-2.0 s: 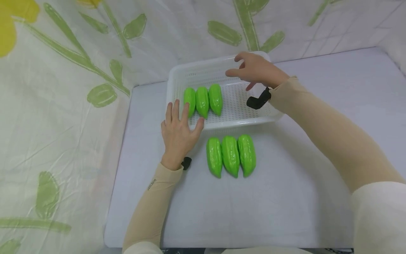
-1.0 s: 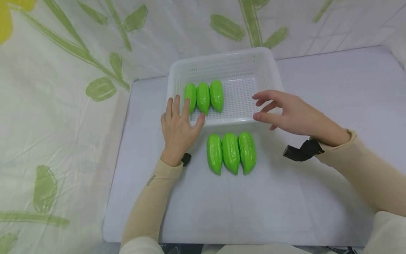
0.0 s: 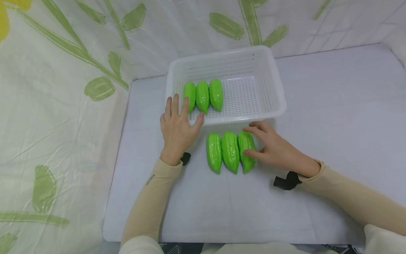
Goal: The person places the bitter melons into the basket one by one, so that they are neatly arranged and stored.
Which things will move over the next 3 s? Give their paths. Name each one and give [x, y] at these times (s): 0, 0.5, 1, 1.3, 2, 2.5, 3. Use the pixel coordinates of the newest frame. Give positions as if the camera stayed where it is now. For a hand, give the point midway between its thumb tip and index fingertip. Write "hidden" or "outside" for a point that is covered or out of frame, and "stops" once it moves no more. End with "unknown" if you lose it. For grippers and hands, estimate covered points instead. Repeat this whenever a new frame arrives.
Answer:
green bitter melon: [247, 152] [247, 152] [247, 153] [251, 153] [252, 134] [243, 96] [234, 84]
right hand: [241, 142] [237, 144] [239, 144] [241, 144] [243, 126] [234, 87] [224, 74]

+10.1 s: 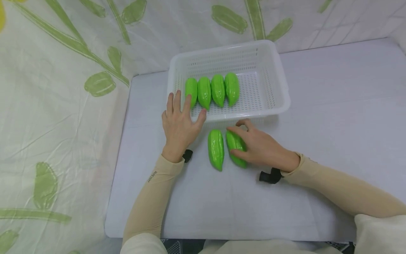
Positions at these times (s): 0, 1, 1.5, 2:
green bitter melon: [237, 147] [245, 125] [251, 94] hidden
right hand: [226, 141] [235, 120] [241, 86] unknown

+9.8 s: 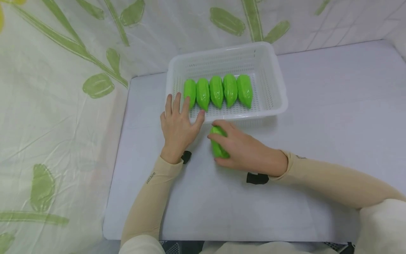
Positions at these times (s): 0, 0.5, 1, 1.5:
green bitter melon: [220, 144] [230, 129] [238, 103] hidden
right hand: [210, 149] [218, 132] [228, 101] unknown

